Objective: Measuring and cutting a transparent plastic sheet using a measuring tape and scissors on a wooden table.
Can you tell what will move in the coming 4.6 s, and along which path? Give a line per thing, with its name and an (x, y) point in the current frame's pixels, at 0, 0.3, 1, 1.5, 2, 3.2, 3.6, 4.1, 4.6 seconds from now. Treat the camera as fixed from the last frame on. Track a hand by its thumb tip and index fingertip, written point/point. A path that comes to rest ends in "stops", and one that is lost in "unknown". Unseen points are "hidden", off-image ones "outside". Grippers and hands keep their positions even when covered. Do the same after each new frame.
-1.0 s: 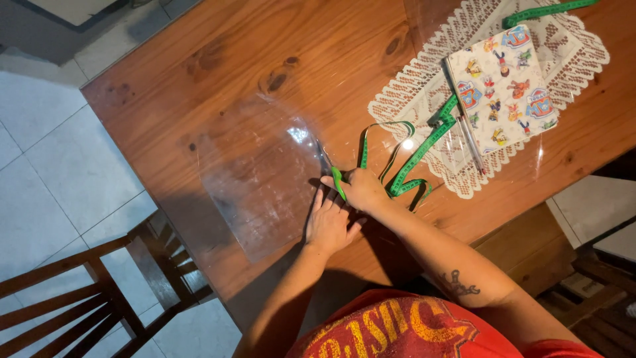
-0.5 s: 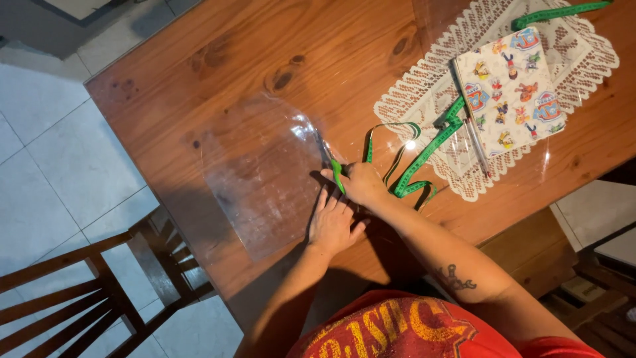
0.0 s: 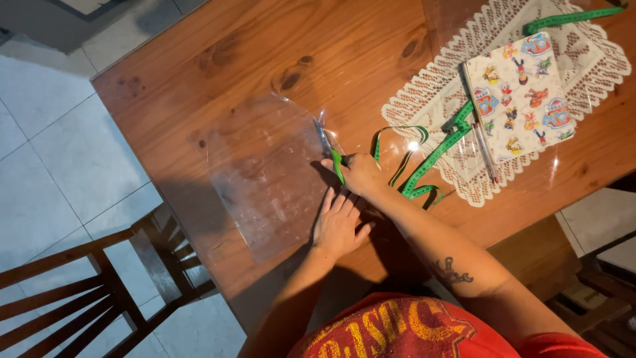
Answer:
green-handled scissors: (332, 152) (327, 143) (297, 88) (342, 155) (357, 147) (364, 194) (356, 180) (351, 189) (361, 279)
transparent plastic sheet: (270, 179) (271, 179) (277, 185) (280, 181) (280, 181) (284, 180) (280, 182) (281, 183) (295, 223)
left hand: (370, 225)/(358, 207) (371, 224)/(357, 209) (370, 224)/(361, 195) (362, 217)/(348, 195) (358, 218)/(349, 201) (262, 251)/(250, 259) (259, 254)/(243, 258) (274, 256)/(285, 242) (262, 286)/(261, 277)
right hand: (334, 165)/(345, 177) (330, 155)/(343, 171) (293, 95)/(312, 115) (347, 164)/(355, 147) (361, 151)/(368, 143) (355, 210)/(369, 199) (354, 199)/(363, 192) (342, 208)/(350, 200) (351, 288)/(361, 280)

